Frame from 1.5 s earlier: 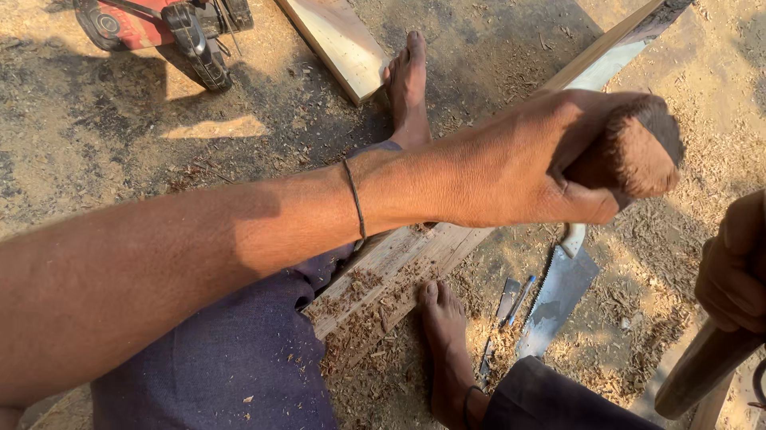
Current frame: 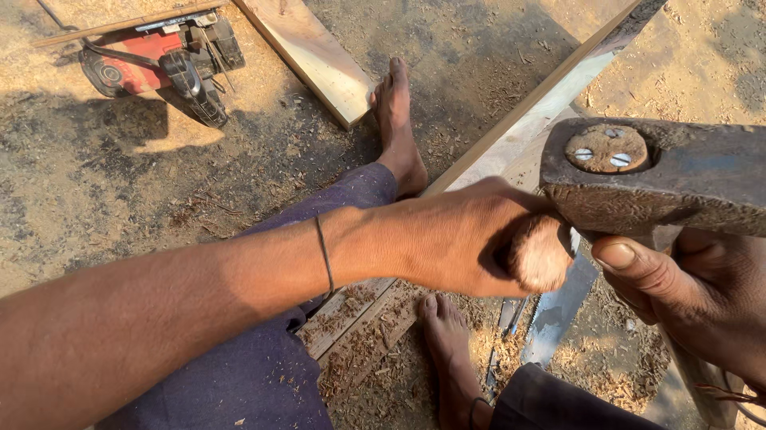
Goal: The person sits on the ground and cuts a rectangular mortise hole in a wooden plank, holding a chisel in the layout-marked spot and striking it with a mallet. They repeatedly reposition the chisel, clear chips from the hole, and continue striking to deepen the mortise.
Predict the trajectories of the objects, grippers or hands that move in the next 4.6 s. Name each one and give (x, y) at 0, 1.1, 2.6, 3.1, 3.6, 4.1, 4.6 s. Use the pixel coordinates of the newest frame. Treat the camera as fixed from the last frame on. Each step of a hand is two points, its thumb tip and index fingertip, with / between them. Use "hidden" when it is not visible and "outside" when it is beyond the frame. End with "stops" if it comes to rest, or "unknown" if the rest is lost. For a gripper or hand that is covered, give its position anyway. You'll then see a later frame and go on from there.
wide chisel with dark brown handle: (535, 251) (560, 204) (518, 207) (544, 164) (311, 108) (308, 133) (305, 166)
iron hammer with wooden handle: (664, 209) (716, 207) (667, 191) (626, 249) (627, 251) (627, 240) (632, 242)
left hand: (558, 274)/(556, 237) (539, 254)/(560, 220) (535, 250)/(543, 221) (566, 204)/(545, 164) (312, 131)/(296, 103) (474, 160)/(459, 175) (477, 230)/(468, 187)
right hand: (627, 252)/(646, 282) (612, 278)/(628, 289) (620, 234)/(635, 254) (578, 227)/(574, 240) (583, 231)/(580, 251) (578, 219)/(575, 237) (581, 219)/(583, 238)

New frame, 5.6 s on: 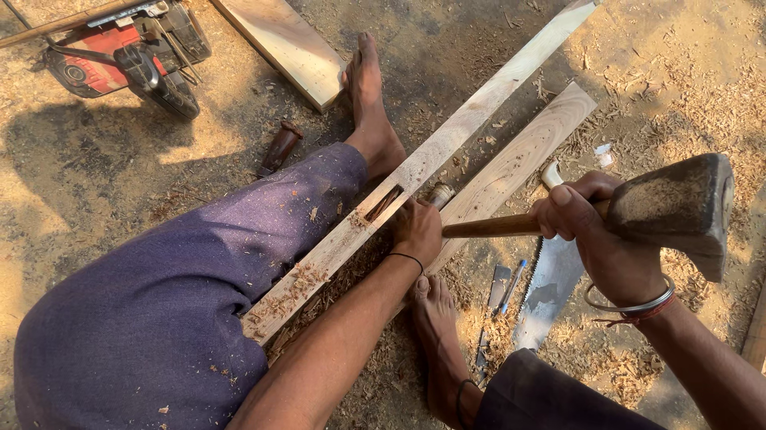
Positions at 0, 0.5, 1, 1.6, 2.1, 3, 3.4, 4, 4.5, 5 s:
long chisel with pale wrapped handle: (438, 197) (537, 134) (461, 57) (454, 91) (452, 156) (506, 203) (525, 200) (509, 168) (527, 156) (520, 175)
iron hammer with wooden handle: (616, 213) (620, 203) (624, 211) (610, 216) (611, 215) (752, 289) (762, 265) (643, 152) (656, 127) (643, 134)
left hand: (433, 229)/(424, 218) (581, 119)/(558, 129) (503, 107)/(494, 55) (482, 155)/(488, 111) (460, 229)/(496, 127) (508, 261)/(560, 163) (538, 251)/(583, 164) (543, 216)/(564, 174) (543, 203)/(564, 148) (525, 216)/(531, 170)
right hand: (562, 195)/(567, 220) (567, 183)/(571, 212) (574, 191)/(579, 219) (557, 197)/(559, 222) (548, 208)/(553, 230) (435, 282)/(448, 270) (443, 270)/(444, 271) (682, 195)/(626, 199) (690, 203)/(638, 211) (680, 195)/(636, 211)

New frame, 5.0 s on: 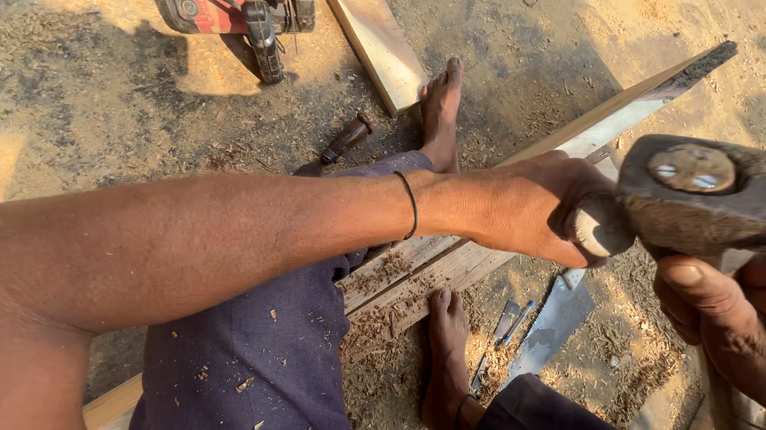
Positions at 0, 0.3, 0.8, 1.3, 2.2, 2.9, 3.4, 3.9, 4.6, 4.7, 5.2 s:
long chisel with pale wrapped handle: (596, 226) (663, 174) (631, 220) (591, 215) (626, 149) (579, 229) (646, 157) (575, 166) (733, 133) (681, 120) (652, 199)
iron hammer with wooden handle: (700, 221) (708, 364) (724, 352) (708, 230) (649, 308) (710, 230) (639, 287) (638, 282) (638, 298) (635, 295) (642, 300)
left hand: (593, 262)/(606, 224) (661, 225)/(670, 202) (621, 264)/(640, 239) (585, 262)/(595, 240) (632, 213)/(641, 186) (627, 250)/(640, 212) (668, 192)/(645, 173) (610, 169)/(584, 177) (725, 191)/(682, 169) (739, 175)/(716, 132) (680, 221)/(676, 181)
right hand: (723, 279)/(675, 283) (743, 282)/(693, 290) (726, 290)/(689, 307) (662, 274)/(680, 306) (617, 295)/(605, 305) (562, 265)/(547, 264) (596, 262)/(588, 272) (597, 263)/(590, 274) (593, 275)/(586, 283) (592, 274)/(585, 283) (606, 279)/(594, 290)

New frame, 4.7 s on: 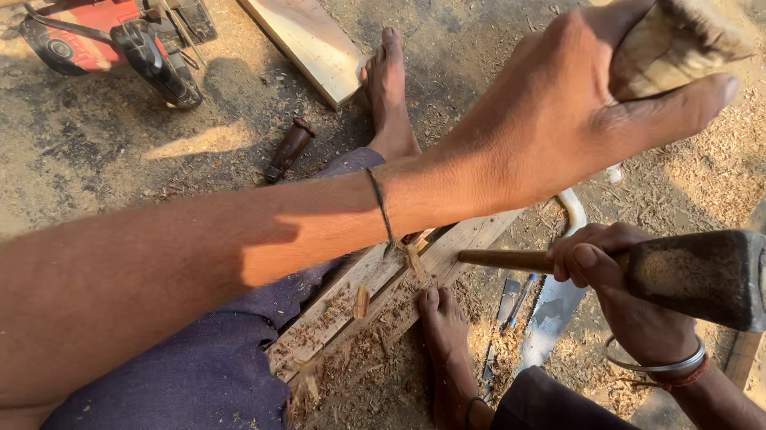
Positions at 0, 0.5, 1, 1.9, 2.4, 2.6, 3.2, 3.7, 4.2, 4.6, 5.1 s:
long chisel with pale wrapped handle: (646, 62) (631, 162) (580, 114) (567, 128) (548, 131) (574, 110) (558, 110) (574, 66) (564, 118) (496, 150) (605, 165)
iron hammer with wooden handle: (634, 268) (644, 268) (645, 263) (651, 260) (645, 261) (640, 264) (652, 269) (649, 266) (650, 261) (651, 268) (658, 273)
left hand: (731, 127)/(696, 65) (667, 188)/(658, 132) (624, 136)/(588, 136) (654, 138)/(626, 82) (634, 118)/(593, 142) (616, 117)/(563, 143) (605, 137)/(573, 131) (634, 94)/(656, 64) (605, 140)/(556, 148) (667, 71)/(638, 67) (617, 186)/(644, 140)
right hand: (583, 250)/(576, 261) (601, 250)/(589, 264) (598, 246)/(591, 257) (604, 244)/(597, 257) (597, 246)/(592, 257) (594, 248)/(591, 260) (605, 253)/(600, 266) (604, 250)/(597, 265) (606, 246)/(597, 261) (602, 253)/(599, 268) (617, 255)/(606, 268)

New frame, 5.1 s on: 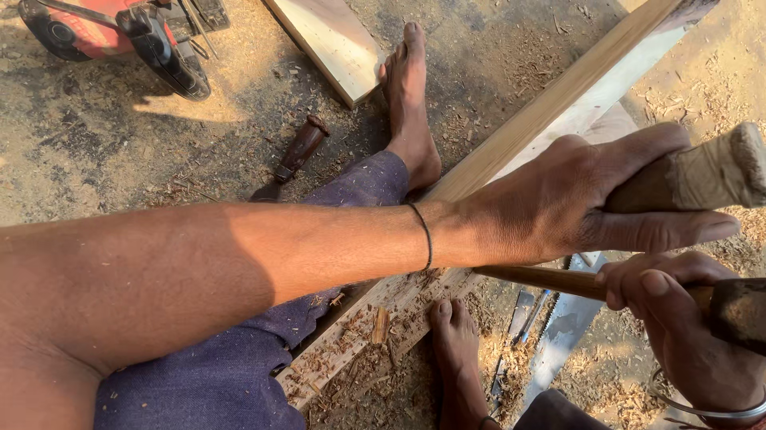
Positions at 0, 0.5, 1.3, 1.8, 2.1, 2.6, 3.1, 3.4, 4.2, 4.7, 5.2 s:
long chisel with pale wrapped handle: (652, 188) (608, 132) (664, 151) (664, 185) (656, 178) (630, 199) (653, 154) (634, 135) (599, 132) (588, 130) (583, 126)
iron hammer with wooden handle: (694, 301) (697, 299) (707, 299) (700, 319) (735, 351) (721, 240) (711, 391) (743, 136) (729, 207) (541, 328) (501, 340)
left hand: (663, 210)/(704, 164) (708, 121)/(635, 145) (711, 205)/(698, 112) (698, 229)/(712, 157) (687, 225)/(691, 173) (672, 238)/(650, 226) (697, 199)/(666, 168) (689, 182)/(654, 156) (643, 171)/(597, 176) (638, 171)/(587, 176) (632, 168)/(589, 169)
right hand: (648, 279)/(635, 291) (645, 278)/(633, 297) (452, 310)/(467, 307) (440, 311)/(450, 311) (438, 309)/(439, 314) (432, 312)/(441, 302) (439, 305)/(457, 303) (443, 305)/(460, 304) (611, 224)/(556, 223) (502, 317)/(511, 331) (497, 358)/(502, 337)

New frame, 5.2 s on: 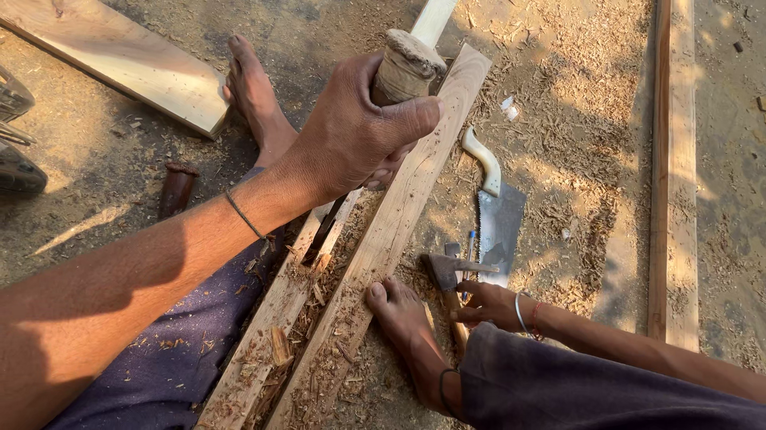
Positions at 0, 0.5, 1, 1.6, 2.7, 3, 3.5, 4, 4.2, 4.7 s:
long chisel with pale wrapped handle: (393, 90) (395, 90) (399, 92) (430, 86) (457, 47) (469, 57) (462, 62) (449, 82) (442, 86) (454, 103)
iron hammer with wooden handle: (452, 293) (450, 294) (450, 294) (456, 292) (487, 242) (608, 215) (618, 214) (627, 214) (573, 92) (587, 101)
left hand: (443, 114)/(420, 125) (441, 116)/(417, 125) (446, 116)/(418, 128) (483, 116)/(456, 131) (494, 69)/(464, 96) (497, 93)/(472, 103) (494, 97)/(470, 111) (474, 115)/(448, 121) (478, 115)/(450, 114) (502, 92)/(459, 119)
right hand: (456, 310)/(457, 288) (383, 294)/(392, 294) (386, 294)/(397, 288) (463, 291)/(474, 296) (402, 284)/(408, 281) (407, 289)/(406, 287) (409, 297)/(408, 281) (404, 298)/(404, 282) (399, 298)/(400, 285) (392, 288)/(403, 281)

